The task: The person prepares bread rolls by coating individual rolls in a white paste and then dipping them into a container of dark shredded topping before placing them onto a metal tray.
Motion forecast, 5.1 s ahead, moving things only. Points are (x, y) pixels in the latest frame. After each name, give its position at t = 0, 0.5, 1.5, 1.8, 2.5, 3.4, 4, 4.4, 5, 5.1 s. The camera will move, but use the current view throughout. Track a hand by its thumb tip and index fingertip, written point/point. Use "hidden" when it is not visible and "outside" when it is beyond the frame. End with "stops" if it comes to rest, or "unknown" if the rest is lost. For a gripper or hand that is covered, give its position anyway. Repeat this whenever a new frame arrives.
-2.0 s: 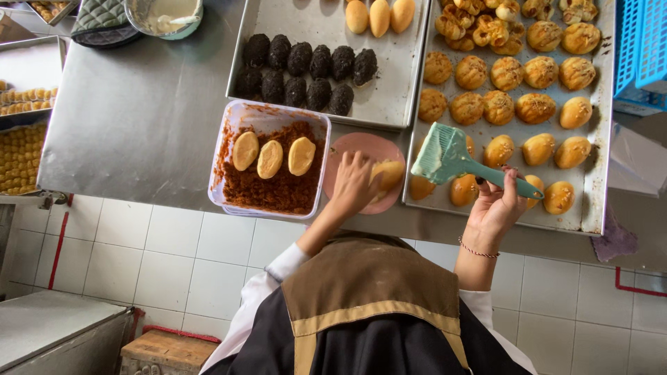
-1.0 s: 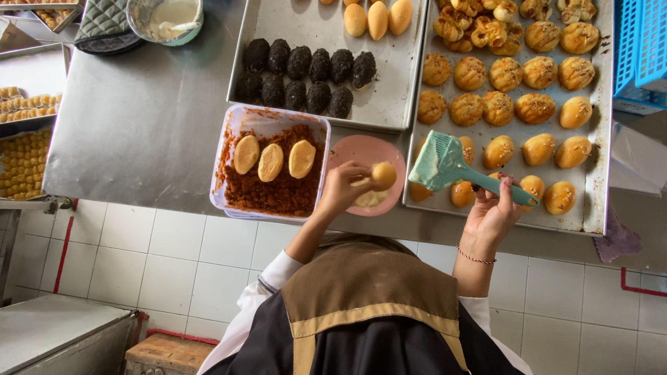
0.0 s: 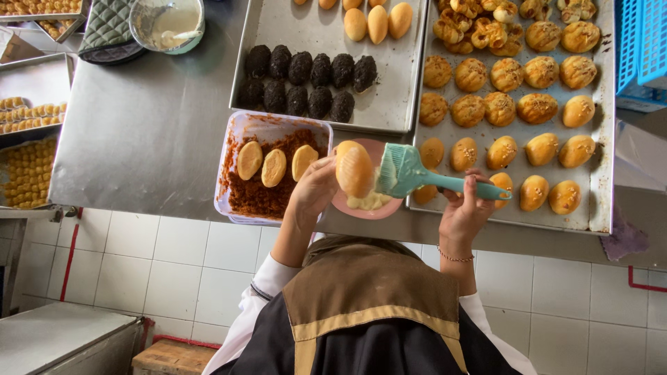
teal silicone pastry brush: (425, 179) (423, 170) (444, 169) (445, 172) (443, 165) (440, 174) (396, 193) (386, 211) (418, 193) (420, 193)
oval bread roll: (354, 169) (370, 152) (371, 147) (371, 149) (377, 150) (356, 155) (338, 154) (288, 153) (239, 198) (241, 198)
left hand: (335, 161)/(349, 156) (345, 146)/(363, 139) (358, 155)/(358, 150) (360, 155)/(358, 146) (366, 167)/(370, 157) (327, 150)/(336, 146) (316, 150)/(323, 143) (271, 152)/(274, 147) (253, 200)/(254, 198) (259, 204)/(258, 203)
right hand: (470, 178)/(471, 178) (468, 176)/(466, 170) (490, 176)/(492, 176) (489, 180)/(488, 183) (489, 183)/(490, 177) (477, 187)/(481, 185) (402, 228)/(401, 225) (393, 227)/(395, 222) (429, 203)/(434, 197) (432, 203)/(437, 198)

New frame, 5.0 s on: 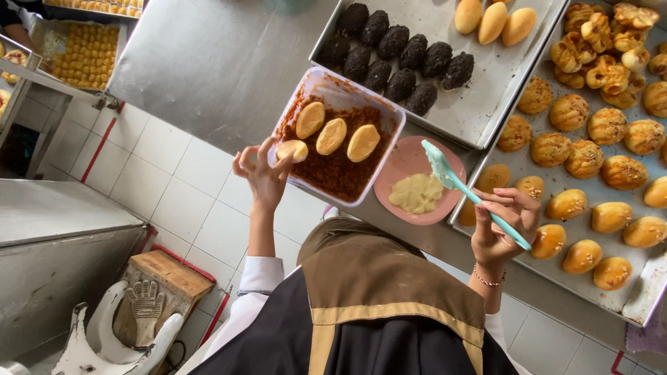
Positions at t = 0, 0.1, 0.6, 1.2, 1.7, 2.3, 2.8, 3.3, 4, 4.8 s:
teal silicone pastry brush: (469, 193) (471, 194) (470, 197) (474, 180) (424, 175) (474, 180) (492, 181) (498, 179) (493, 179) (477, 206)
oval bread roll: (468, 15) (468, 15) (468, 15) outside (369, 41) (412, 151) (417, 154) (418, 156) (421, 154) (414, 152)
left hand: (292, 162)/(293, 160) (297, 167)/(296, 166) (392, 49)/(384, 45) outside (343, 67)/(347, 61) (392, 153)/(405, 149) (394, 160)/(404, 158) (403, 165)/(404, 159) (405, 165)/(406, 161) (396, 158)/(398, 155)
right hand: (478, 205)/(484, 201) (481, 207)/(487, 203) (492, 208)/(495, 208) (493, 192)/(494, 192) (438, 163)/(445, 166) (527, 188)/(528, 190) (543, 186)/(545, 186) (546, 183)/(548, 183) (547, 194)/(551, 192) (520, 225)/(521, 225)

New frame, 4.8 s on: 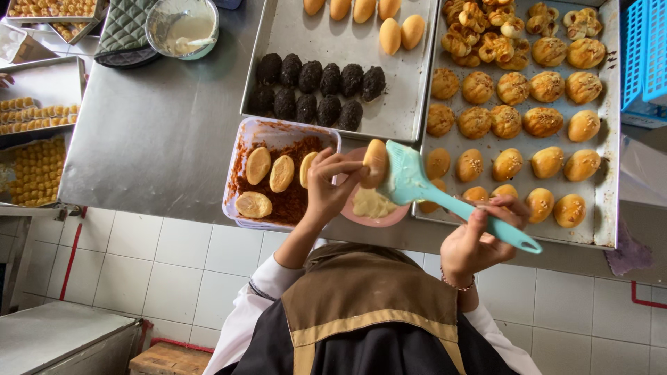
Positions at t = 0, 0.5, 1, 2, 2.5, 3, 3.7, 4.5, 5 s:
teal silicone pastry brush: (443, 199) (431, 197) (456, 204) (437, 189) (439, 166) (403, 176) (440, 189) (421, 192) (408, 210)
oval bread roll: (374, 164) (359, 164) (368, 183) (287, 208) stops
oval bread roll: (390, 36) (390, 36) (390, 36) (390, 36) (376, 15) (336, 67) (368, 195) (355, 191) (346, 164)
left hand: (364, 171)/(365, 167) (345, 163)/(351, 158) (348, 177)/(354, 172) (342, 88)/(333, 79) (381, 22)/(362, 27) (335, 81)/(337, 74) (356, 180)/(372, 178) (360, 188)/(361, 184) (346, 171)/(346, 168)
right hand: (483, 208)/(485, 208) (455, 210)/(461, 206) (495, 224)/(495, 214) (465, 204)/(468, 202) (448, 189)/(447, 187) (412, 174)/(418, 173) (497, 172)/(498, 170) (481, 174)/(484, 175) (464, 206)/(463, 207)

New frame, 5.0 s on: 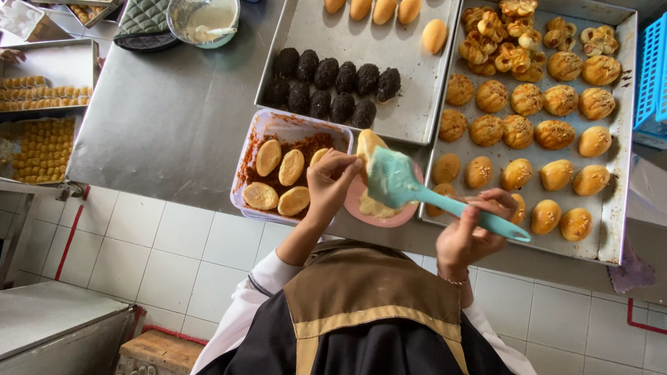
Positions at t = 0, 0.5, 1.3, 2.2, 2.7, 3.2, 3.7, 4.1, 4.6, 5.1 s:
teal silicone pastry brush: (432, 198) (448, 206) (469, 212) (401, 232) (435, 222) (425, 198) (488, 70) stops
oval bread roll: (368, 152) (374, 154) (354, 160) (341, 158) (329, 186) (280, 182) stops
purple cloth: (632, 272) (632, 272) (632, 272) (632, 272) (632, 272) (632, 272) (597, 239) (590, 240) (579, 280) (523, 260)
left hand: (359, 164)/(359, 161) (366, 166)/(366, 163) (333, 155)/(339, 152) (328, 164)/(330, 160) (329, 192)/(327, 201) (330, 192)/(332, 187) (376, 172)/(381, 167) (486, 209)/(507, 200) (499, 266)/(565, 219) (471, 237)/(529, 211)
right hand: (477, 203)/(475, 204) (466, 216)/(469, 213) (481, 208)/(480, 206) (424, 249)/(429, 245) (468, 223)/(473, 221) (419, 178)/(435, 173) (573, 230)/(595, 237) (544, 256)/(544, 264) (484, 271)/(481, 269) (459, 250)/(482, 250)

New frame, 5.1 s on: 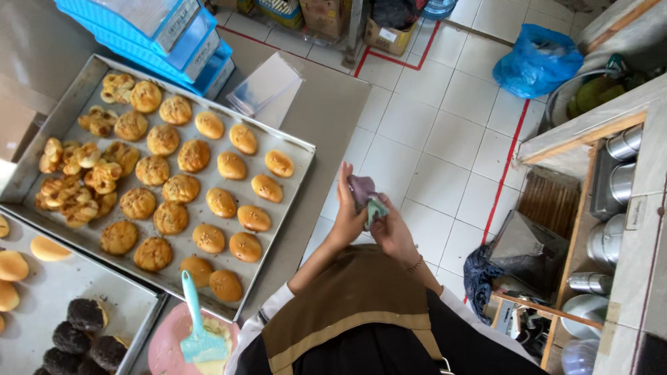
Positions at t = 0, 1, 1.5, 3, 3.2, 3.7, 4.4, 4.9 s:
purple cloth: (366, 197) (367, 185) (344, 134) hidden hidden hidden hidden hidden
left hand: (369, 201)/(340, 163) (302, 195)/(318, 156) (283, 257)/(271, 208) outside outside outside outside outside
right hand: (382, 210)/(379, 192) (392, 174)/(397, 174) (356, 132)/(362, 122) outside outside outside outside outside

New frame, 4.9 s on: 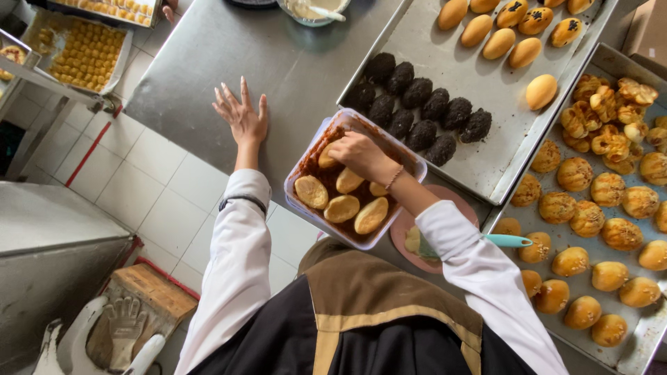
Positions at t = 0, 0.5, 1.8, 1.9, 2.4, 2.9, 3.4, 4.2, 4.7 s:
oval bread roll: (330, 154) (343, 142) (388, 45) (361, 84) (330, 148) (359, 117) (335, 145) (327, 147) (354, 145)
left hand: (263, 97)/(241, 80) (263, 99)/(241, 82) (264, 105)/(240, 88) (262, 103)/(238, 86) (259, 99)/(236, 83) (259, 97)/(238, 82) (262, 95)/(241, 79) (260, 100)/(238, 84) (251, 107)/(230, 95)
right hand: (335, 153)/(331, 155) (355, 137)/(354, 138) (401, 56)/(399, 50) (379, 92)/(377, 88) (342, 156)/(341, 156) (374, 124)/(374, 119) (344, 149)/(341, 148) (344, 150)/(340, 147) (353, 155)/(353, 152)

